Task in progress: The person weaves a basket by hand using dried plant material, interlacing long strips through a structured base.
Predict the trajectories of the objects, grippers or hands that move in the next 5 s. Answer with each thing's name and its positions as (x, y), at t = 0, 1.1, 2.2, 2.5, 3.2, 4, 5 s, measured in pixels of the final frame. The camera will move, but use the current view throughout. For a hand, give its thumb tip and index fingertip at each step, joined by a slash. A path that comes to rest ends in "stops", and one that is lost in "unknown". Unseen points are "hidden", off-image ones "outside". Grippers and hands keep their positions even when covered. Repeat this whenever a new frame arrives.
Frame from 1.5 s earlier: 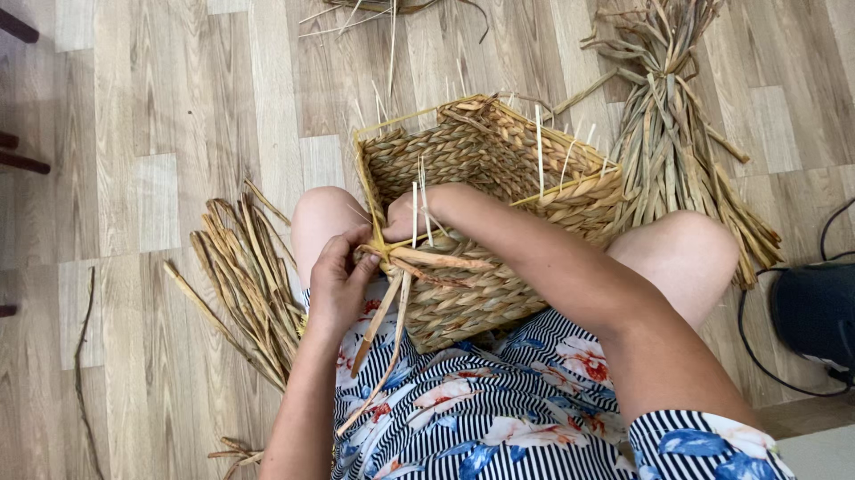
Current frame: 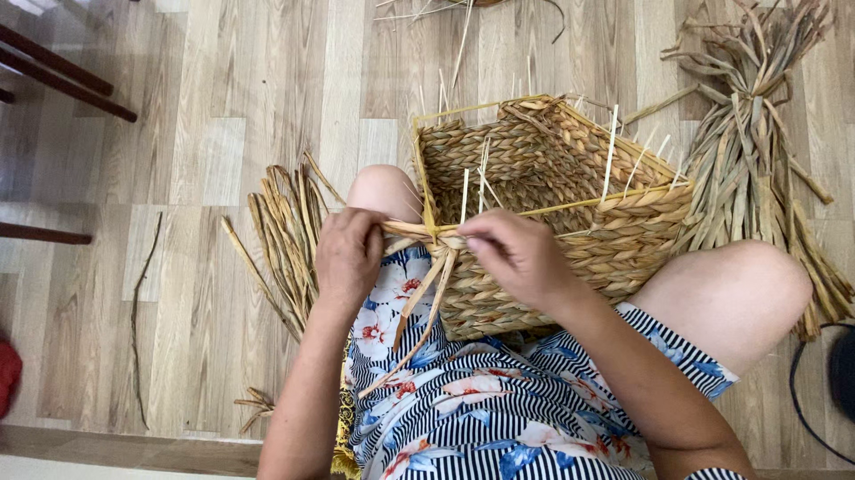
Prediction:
woven rectangular basket: (541, 217) (535, 215) (543, 215) (549, 217) (593, 227) (510, 196) (497, 187)
left hand: (373, 231)/(378, 225) (412, 251)/(408, 241) (395, 236)/(391, 227) (419, 278)/(416, 266) (521, 149)/(535, 130) (517, 175)/(512, 171) (604, 217)/(609, 210)
right hand: (471, 236)/(467, 236) (450, 222)/(436, 213) (430, 234)/(428, 225) (433, 232)/(434, 217) (603, 244)/(618, 258) (636, 214)/(645, 220) (641, 221)/(647, 214)

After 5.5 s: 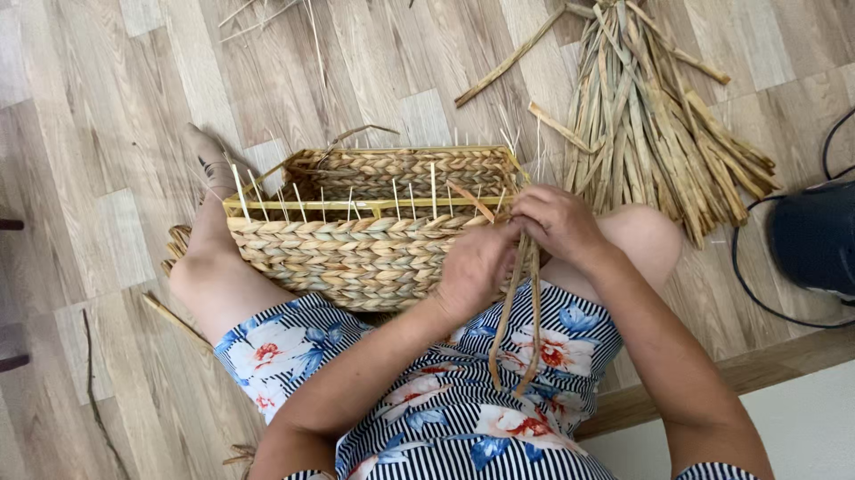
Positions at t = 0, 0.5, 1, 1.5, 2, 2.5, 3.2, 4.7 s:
woven rectangular basket: (381, 224) (380, 231) (397, 232) (420, 226) (424, 219) (423, 217) (426, 223) (341, 269)
left hand: (521, 254)/(524, 231) (481, 238)/(482, 229) (121, 359)/(125, 363) (226, 385)/(224, 388) (251, 372)/(252, 369) (253, 355)/(255, 349) (267, 355)/(262, 360) (271, 406)/(256, 408)
right hand: (516, 218)/(518, 213) (522, 210)/(517, 205) (529, 206)/(531, 193) (534, 253)/(541, 239) (526, 278)/(532, 267) (514, 285)/(518, 277) (505, 277)/(506, 273) (413, 269)/(412, 262)

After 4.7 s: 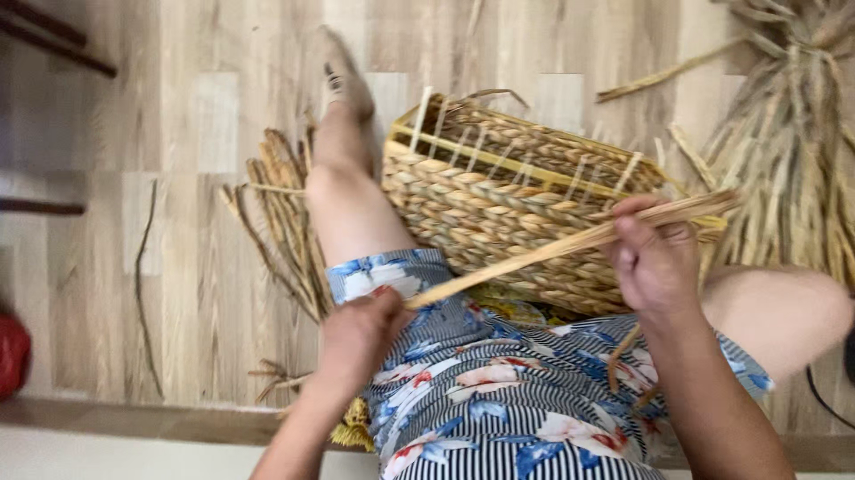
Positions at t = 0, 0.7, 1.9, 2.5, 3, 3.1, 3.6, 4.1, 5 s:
woven rectangular basket: (534, 203) (522, 202) (511, 192) (505, 197) (496, 194) (495, 198) (504, 196) (498, 192) (505, 199)
long dried plant strip: (568, 245) (477, 232) (465, 237) (441, 255) (435, 238) (437, 241) (416, 247) (611, 243) (514, 286)
left hand: (411, 315)/(393, 313) (639, 230)/(655, 209) (643, 226)/(651, 218) (650, 247)/(633, 239) (633, 267)/(627, 249) (602, 233)/(610, 213) (571, 225)/(587, 200) (612, 241)/(584, 231) (580, 218)/(593, 206)
right hand: (622, 222)/(624, 215) (685, 233)/(702, 219) (653, 244)/(660, 243) (648, 215)/(647, 210) (652, 210)/(649, 207) (652, 211)/(651, 206) (622, 229)/(627, 218) (639, 222)/(648, 213) (640, 212)/(633, 202)

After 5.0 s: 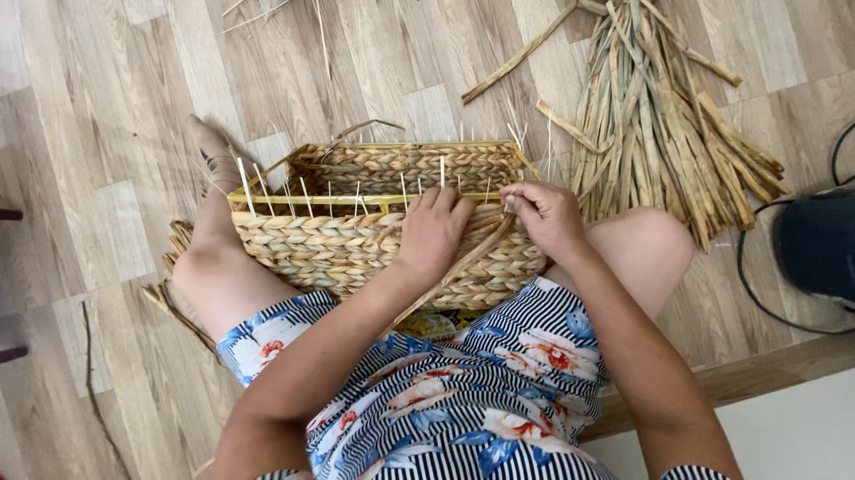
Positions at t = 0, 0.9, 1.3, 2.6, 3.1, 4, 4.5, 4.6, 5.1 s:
long dried plant strip: (417, 304) (345, 236) (337, 225) (321, 229) (330, 239) (317, 240) (320, 271) (322, 277) (324, 284)
left hand: (459, 221)/(466, 206) (459, 217)/(465, 202) (452, 231)/(457, 229) (464, 207)/(461, 202) (489, 251)/(467, 224) (411, 207)/(424, 190) (458, 227)/(439, 206) (477, 227)/(465, 207) (444, 216)/(442, 197)
right hand: (512, 198)/(503, 190) (509, 196)/(505, 185) (482, 213)/(487, 208) (484, 231)/(477, 218) (494, 195)/(495, 196) (466, 212)/(475, 207) (480, 214)/(490, 212) (479, 222)/(489, 219) (471, 216)/(465, 211)

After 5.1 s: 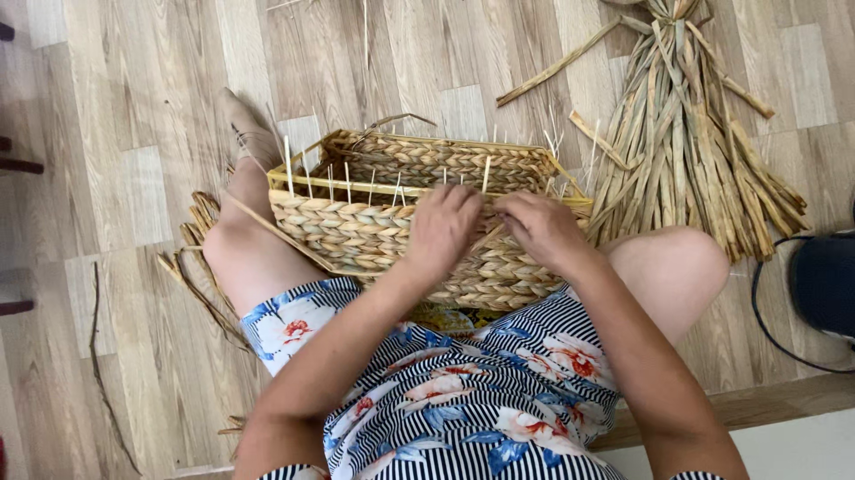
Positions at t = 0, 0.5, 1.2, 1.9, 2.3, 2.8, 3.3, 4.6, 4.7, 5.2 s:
long dried plant strip: (347, 272) (350, 274) (363, 215) (362, 174) (347, 225) (351, 232) (349, 232) (412, 307) stops
left hand: (474, 216)/(474, 197) (465, 231)/(467, 222) (467, 212)/(459, 207) (490, 219)/(485, 210) (478, 225)/(470, 204) (490, 265)/(458, 233) (442, 219)/(444, 207) (465, 216)/(468, 206) (465, 215)/(464, 202) (467, 210)/(465, 212)
right hand: (501, 219)/(495, 213) (506, 202)/(499, 196) (506, 202)/(508, 200) (496, 223)/(503, 219) (488, 218)/(491, 219) (488, 206)/(487, 202) (494, 202)/(500, 200) (482, 221)/(486, 218) (481, 225)/(484, 218) (489, 219)/(486, 215)

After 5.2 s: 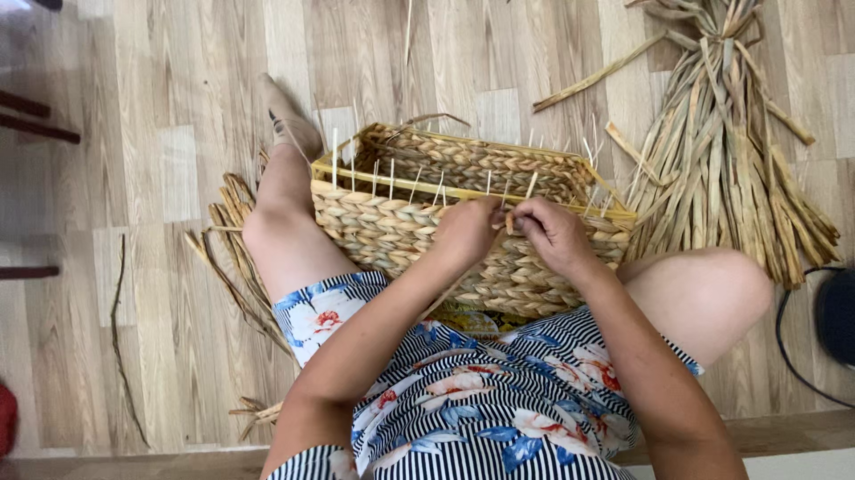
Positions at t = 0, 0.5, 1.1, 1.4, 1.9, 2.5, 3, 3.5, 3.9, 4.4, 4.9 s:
long dried plant strip: (434, 304) (498, 244) (438, 315) (417, 333) (443, 330) (438, 334) (415, 343) (405, 345) (405, 345) (398, 337) (413, 327)
long dried plant strip: hidden hidden hidden hidden hidden hidden (259, 271) (375, 325) (362, 255) (353, 257) (357, 238)
left hand: (497, 211)/(494, 212) (503, 224)/(491, 221) (382, 209)/(389, 211) (212, 299)/(224, 303) (289, 330)/(281, 326) (282, 328)/(280, 326) (266, 288)/(274, 291) (348, 341)/(359, 326) (302, 293)/(304, 272) (478, 257)/(480, 239) (473, 220)/(476, 216)
right hand: (520, 221)/(518, 217) (505, 217)/(503, 218) (512, 214)/(512, 209) (531, 213)/(537, 201) (570, 223)/(574, 220) (548, 232)/(551, 230) (516, 231)/(522, 230) (416, 291)/(414, 287) (540, 228)/(551, 219) (496, 248)/(495, 238) (496, 222)/(497, 219)

